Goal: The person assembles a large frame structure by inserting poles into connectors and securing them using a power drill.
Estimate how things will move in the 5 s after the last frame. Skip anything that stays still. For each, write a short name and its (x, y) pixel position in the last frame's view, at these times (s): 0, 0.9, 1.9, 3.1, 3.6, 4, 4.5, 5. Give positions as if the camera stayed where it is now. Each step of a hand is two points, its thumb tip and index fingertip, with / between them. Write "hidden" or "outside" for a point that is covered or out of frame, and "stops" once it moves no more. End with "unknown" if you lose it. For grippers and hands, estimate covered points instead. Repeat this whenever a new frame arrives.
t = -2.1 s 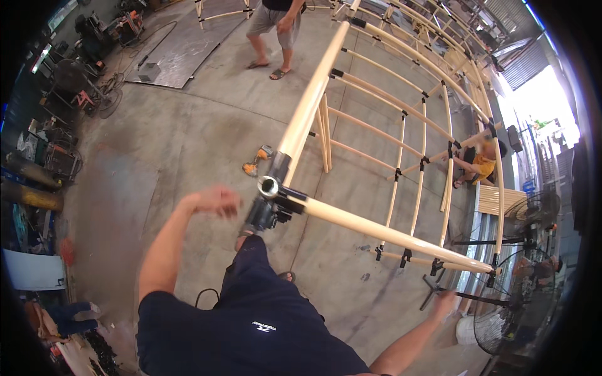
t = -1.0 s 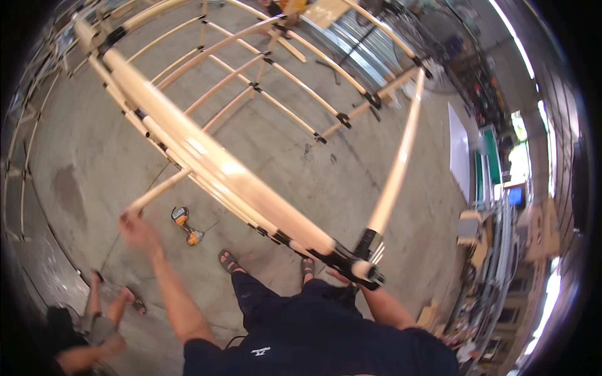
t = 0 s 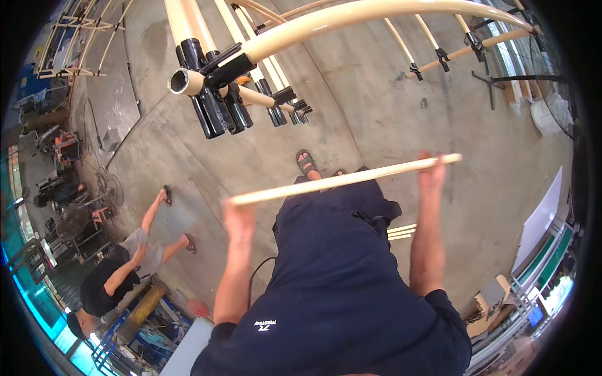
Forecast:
beige pole: (346, 179) hidden (385, 55) hidden hidden (413, 51) (427, 48) (440, 45)
left hand: (228, 201)/(238, 197) (295, 98)/(295, 93) (297, 91)/(306, 91) (473, 64)/(463, 60) (473, 77)/(465, 70) (461, 75)/(455, 69) (472, 64)/(463, 58) (467, 58)/(463, 50)
right hand: (441, 156)/(432, 152) (461, 65)/(450, 59) (468, 69)/(462, 68) (432, 67)/(424, 71) (481, 51)/(475, 52) (480, 55)/(474, 54) (476, 53)/(471, 52) (461, 56)/(454, 57)

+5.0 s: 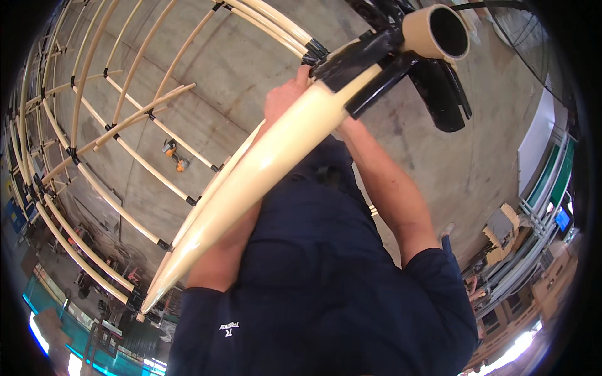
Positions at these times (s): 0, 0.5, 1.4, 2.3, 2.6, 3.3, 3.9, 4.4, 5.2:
beige pole: (229, 169) (217, 176) (199, 195) stops
beige pole: hidden hidden hidden (135, 109) (144, 114) (121, 202) (246, 251) (287, 193) (238, 133)
left hand: (315, 89)/(308, 76) (317, 96)/(307, 71) (184, 228)/(187, 227) (122, 119)/(121, 115) (123, 125)/(121, 125) (82, 279)/(82, 277) (177, 255)/(179, 253) (206, 216)/(200, 208) (192, 197)/(194, 188)
right hand: (317, 73)/(311, 77) (336, 65)/(321, 75) (215, 179)/(220, 171) (248, 269)/(251, 265) (207, 265)/(215, 262) (176, 240)/(180, 233) (296, 250)/(286, 245) (350, 177)/(340, 173) (285, 92)/(278, 96)

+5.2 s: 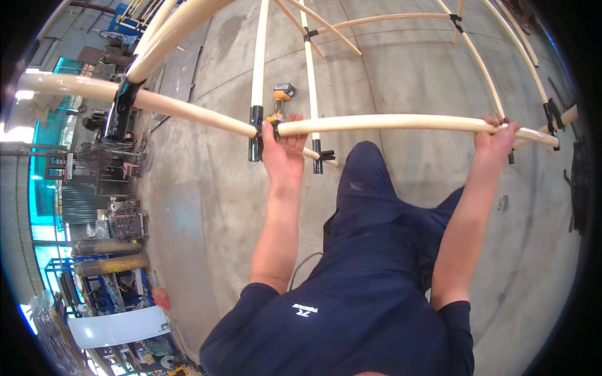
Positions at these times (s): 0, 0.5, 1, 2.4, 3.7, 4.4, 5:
beige pole: (414, 122) (418, 141) (442, 114) (499, 96) (421, 113) stops
beige pole: (325, 23) (325, 23) (325, 23) (325, 23) (325, 23) (325, 23) (312, 9)
left hand: (263, 125)/(280, 122) (264, 124)/(282, 118) (324, 158)/(332, 171) (528, 106)/(531, 90) (489, 208)/(482, 198) outside outside
right hand: (516, 122)/(504, 121) (526, 156)/(513, 157) (506, 112)/(492, 108) unknown

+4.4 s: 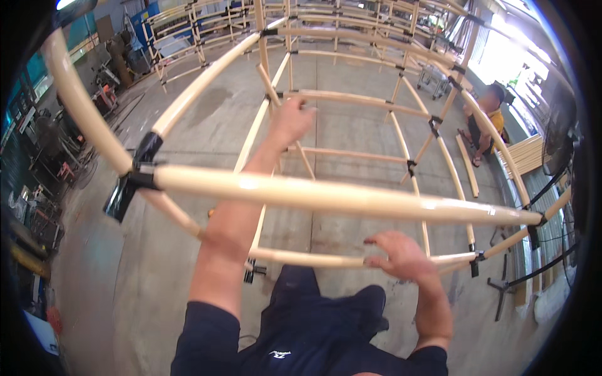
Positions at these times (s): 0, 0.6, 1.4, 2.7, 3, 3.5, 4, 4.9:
beige pole: (292, 132) (296, 130) (298, 209) (348, 282) (359, 282) (352, 275) (323, 273) (311, 277)
left hand: (312, 109)/(302, 103) (277, 78)/(273, 77) (144, 310)/(153, 292) (269, 266)/(273, 268) (294, 279)/(293, 273) (372, 280)/(373, 272) (418, 275)/(415, 270) (408, 283)/(418, 272)
right hand: (370, 262)/(371, 243) (420, 269)/(420, 254) (414, 262)/(405, 250) (422, 279)/(417, 278) (421, 281)/(415, 283) (412, 274)/(407, 278) (413, 282)/(408, 281) (426, 274)/(419, 275)

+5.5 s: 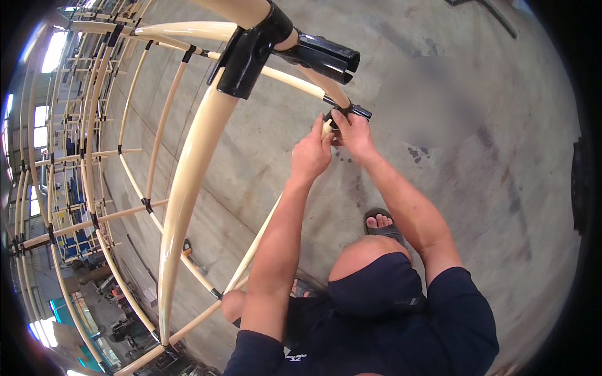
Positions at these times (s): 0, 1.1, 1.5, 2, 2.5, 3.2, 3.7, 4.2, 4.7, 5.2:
beige pole: (270, 218) (282, 223) stops
left hand: (329, 137)/(320, 116) (216, 299)/(224, 290) (225, 296)/(228, 288) (196, 346)/(193, 334) (174, 336)/(171, 324) (162, 339)/(160, 327) (147, 343)/(144, 324) (149, 361)/(148, 347) (126, 344)/(130, 329) (120, 370)/(128, 358)
right hand: (337, 108)/(333, 118) (364, 68)/(355, 66) (358, 83)/(353, 91) outside/(314, 7) outside/(293, 21) unknown

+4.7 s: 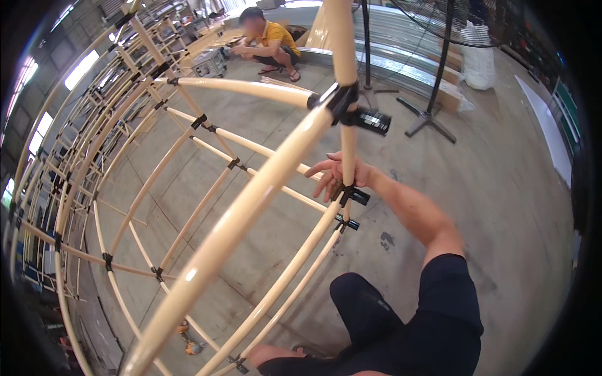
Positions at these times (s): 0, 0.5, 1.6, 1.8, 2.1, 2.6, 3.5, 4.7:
orange cordless drill: (189, 338) (189, 338) (189, 338) (189, 338) (189, 338) (189, 338) outside hidden
left hand: outside/(145, 365) outside outside outside outside unknown
right hand: (329, 155)/(307, 177) (339, 74)/(322, 111) (414, 214)/(418, 225) (331, 373)/(343, 365) outside (198, 347)/(199, 344) outside unknown

